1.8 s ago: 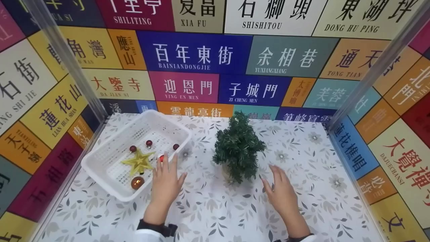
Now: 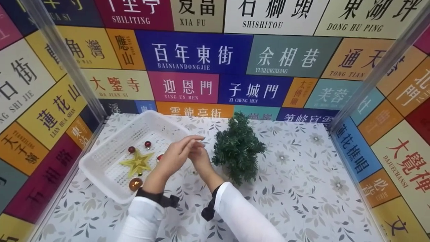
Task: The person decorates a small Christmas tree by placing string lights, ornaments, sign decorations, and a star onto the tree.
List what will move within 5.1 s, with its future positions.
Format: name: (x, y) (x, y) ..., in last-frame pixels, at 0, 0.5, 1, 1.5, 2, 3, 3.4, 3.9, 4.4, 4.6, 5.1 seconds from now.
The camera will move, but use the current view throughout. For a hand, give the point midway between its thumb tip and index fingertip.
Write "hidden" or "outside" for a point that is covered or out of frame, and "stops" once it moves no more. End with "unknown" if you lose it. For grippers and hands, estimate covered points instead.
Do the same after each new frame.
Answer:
thin wire string lights: hidden (191, 152) (202, 177) (230, 195) (234, 204) (231, 195) (237, 191) (239, 194) (250, 195) (257, 199) (259, 206)
left hand: (203, 136) (194, 146) (211, 172) (235, 198) (237, 202) (198, 187) (192, 188) (204, 197) (232, 195) (260, 211) (270, 222)
right hand: (190, 142) (197, 139) (203, 160) (233, 183) (240, 194) unknown

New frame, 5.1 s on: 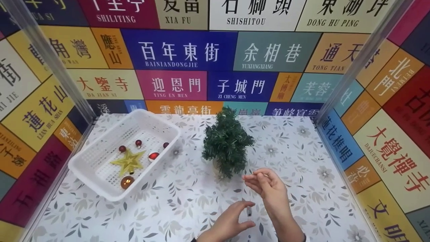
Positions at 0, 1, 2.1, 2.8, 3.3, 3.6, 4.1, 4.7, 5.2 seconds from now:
thin wire string lights: (247, 195) (243, 183) (231, 175) (231, 164) (233, 160) (233, 165) (234, 154) (232, 150) (235, 150)
left hand: (259, 210) (224, 186) (193, 159) (204, 142) (208, 140) (204, 141) (208, 133) (209, 127) (204, 133)
right hand: (260, 170) (276, 169) (283, 182) (276, 167) (276, 158) (274, 156) (272, 142) (263, 138) (265, 139)

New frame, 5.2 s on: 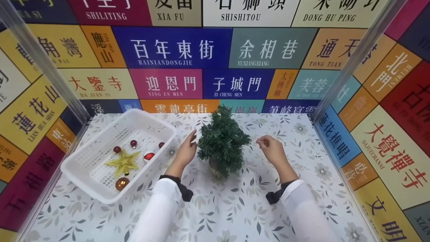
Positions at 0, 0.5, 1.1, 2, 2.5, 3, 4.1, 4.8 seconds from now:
thin wire string lights: (232, 149) (240, 150) (246, 158) (237, 163) (230, 158) (226, 152) (225, 141) (225, 141)
left hand: (200, 132) (234, 166) (256, 184) (232, 181) (214, 171) (198, 166) (203, 106) (190, 119)
right hand: (261, 138) (262, 137) (261, 137) (263, 140) (262, 142) (272, 138) (263, 126) (256, 130)

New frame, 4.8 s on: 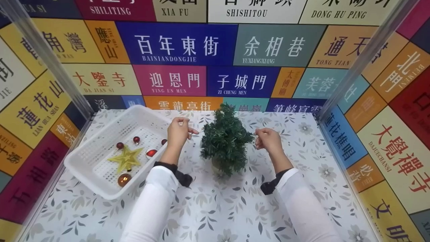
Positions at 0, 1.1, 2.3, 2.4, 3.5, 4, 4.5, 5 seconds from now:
thin wire string lights: (228, 140) (226, 147) (225, 150) (224, 150) (229, 154) (228, 153) (230, 153) (227, 144)
left hand: (193, 116) (215, 155) (227, 157) (228, 156) (240, 202) (243, 192) (227, 177) (205, 123)
right hand: (260, 129) (253, 131) (234, 183) (233, 183) (241, 170) (241, 164) (251, 152) (258, 129)

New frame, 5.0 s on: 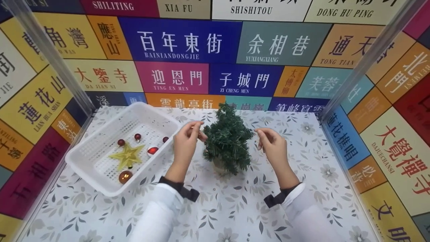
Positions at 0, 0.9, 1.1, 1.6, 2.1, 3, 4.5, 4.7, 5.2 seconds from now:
left hand: (207, 121) (203, 94) (203, 97) (208, 123) (221, 130) (208, 120) (206, 131) (208, 134) (212, 139)
right hand: (261, 128) (263, 112) (260, 114) (253, 132) (244, 140) (241, 140) (244, 137) (243, 136) (247, 135)

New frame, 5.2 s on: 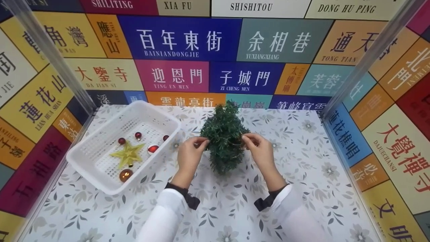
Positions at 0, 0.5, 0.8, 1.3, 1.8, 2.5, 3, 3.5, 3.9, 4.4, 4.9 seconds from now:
gold ball ornament: (126, 175) (126, 175) (126, 175) (128, 175) (143, 171) (171, 164) (211, 186) (215, 186) (214, 190) (212, 180) (210, 171)
left hand: (212, 137) (209, 135) (189, 133) (135, 162) (135, 169) (178, 161) (214, 179) (216, 178) (217, 179) (217, 164) (218, 155)
right hand: (247, 133) (261, 145) (259, 153) (260, 163) (261, 168) (251, 167) (219, 183) (220, 182) (217, 183) (215, 173) (218, 157)

